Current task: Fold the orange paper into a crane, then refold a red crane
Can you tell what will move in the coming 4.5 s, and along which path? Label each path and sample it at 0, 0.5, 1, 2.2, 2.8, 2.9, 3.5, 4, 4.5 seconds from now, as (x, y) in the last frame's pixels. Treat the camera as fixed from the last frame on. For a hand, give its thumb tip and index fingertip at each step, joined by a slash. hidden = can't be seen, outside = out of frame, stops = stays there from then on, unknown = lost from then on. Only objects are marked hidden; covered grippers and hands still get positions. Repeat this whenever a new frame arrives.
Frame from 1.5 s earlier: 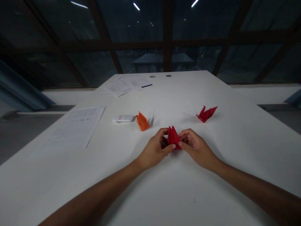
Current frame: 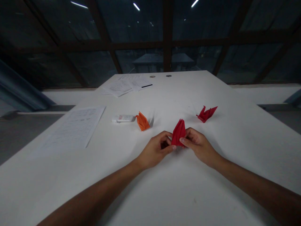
partly folded red origami paper: (179, 134) (183, 134) (183, 135) (179, 137) (178, 136) (178, 136) (178, 137) (169, 130) (166, 140)
left hand: (178, 147)/(175, 141) (176, 143)/(173, 141) (178, 145)/(174, 142) (174, 140)/(172, 146) (174, 139)/(173, 144) (174, 140)/(173, 144) (174, 138)/(173, 140) (165, 131)/(161, 132) (160, 126)/(159, 131)
right hand: (180, 139)/(182, 139) (179, 139)/(177, 138) (179, 141)/(177, 138) (183, 136)/(183, 146) (183, 138)/(183, 132) (184, 137)/(185, 134) (184, 138)/(186, 140) (186, 135)/(187, 136) (182, 153)/(176, 156)

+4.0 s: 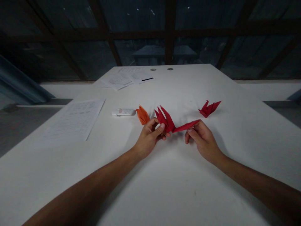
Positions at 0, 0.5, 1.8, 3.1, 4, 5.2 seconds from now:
partly folded red origami paper: (171, 124) (167, 134) (185, 131) (177, 139) stops
left hand: (166, 125)/(162, 126) (162, 120)/(160, 124) (167, 130)/(162, 130) (174, 132)/(175, 124) (178, 138)/(176, 125) (173, 132)/(174, 132)
right hand: (188, 129)/(189, 130) (183, 147)/(177, 150) (192, 128)/(191, 130) (178, 139)/(179, 140) (179, 138)/(180, 139) (180, 135)/(181, 138)

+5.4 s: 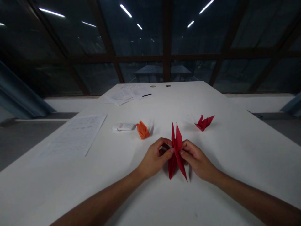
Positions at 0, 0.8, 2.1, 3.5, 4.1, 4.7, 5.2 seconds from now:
partly folded red origami paper: (177, 153) (173, 146) (175, 151) (177, 150) (177, 148) (176, 151) (172, 153)
left hand: (174, 150)/(173, 147) (162, 139)/(162, 144) (178, 156)/(167, 156) (178, 160)/(171, 134) (173, 150)/(172, 149) (171, 150)/(171, 147) (168, 148)/(169, 147)
right hand: (179, 151)/(179, 153) (182, 145)/(184, 147) (179, 154)/(179, 152) (182, 148)/(184, 144) (181, 150)/(178, 144) (180, 154)/(177, 146) (181, 156)/(177, 149)

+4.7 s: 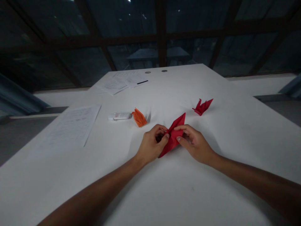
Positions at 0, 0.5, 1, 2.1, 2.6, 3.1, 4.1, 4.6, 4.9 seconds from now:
partly folded red origami paper: (173, 136) (170, 138) (172, 138) (172, 134) (168, 131) (170, 134) (169, 129) (171, 132) (172, 132)
left hand: (169, 135)/(168, 133) (165, 133)/(166, 132) (169, 139)/(169, 132) (169, 133)/(168, 131) (163, 126)/(163, 131) (162, 128)/(162, 129) (165, 128)/(165, 134) (166, 130)/(167, 137) (165, 132)/(163, 127)
right hand: (178, 138)/(174, 131) (178, 140)/(175, 133) (179, 140)/(175, 129) (179, 138)/(178, 120) (180, 132)/(176, 125) (177, 136)/(177, 139) (180, 129)/(176, 131) (175, 136)/(176, 139) (175, 135)/(178, 139)

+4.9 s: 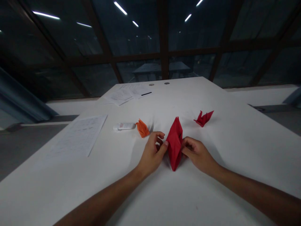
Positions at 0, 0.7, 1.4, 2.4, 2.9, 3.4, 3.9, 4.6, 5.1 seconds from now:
partly folded red origami paper: (175, 144) (175, 147) (174, 146) (175, 148) (174, 150) (177, 154) (174, 152) (173, 145) (173, 145)
left hand: (168, 143)/(166, 138) (172, 145)/(170, 152) (169, 142)/(170, 137) (173, 154)/(170, 136) (173, 149)/(171, 140) (175, 154)/(172, 142) (175, 156)/(171, 137) (164, 145)/(164, 137) (166, 145)/(165, 148)
right hand: (178, 147)/(181, 151) (179, 148)/(177, 140) (180, 147)/(181, 144) (180, 147)/(178, 141) (180, 149)/(177, 145) (180, 148)/(178, 147) stops

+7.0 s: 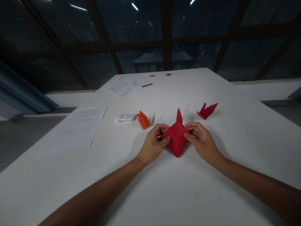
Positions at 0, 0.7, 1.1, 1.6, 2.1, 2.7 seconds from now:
left hand: (171, 137)/(169, 130) (165, 132)/(163, 124) (162, 134)/(168, 129) (171, 132)/(170, 134) (171, 132)/(167, 139) (172, 134)/(168, 142)
right hand: (184, 134)/(186, 128) (182, 137)/(182, 126) (183, 136)/(180, 133) (186, 132)/(185, 133) (178, 148)/(175, 143) (179, 146)/(182, 147)

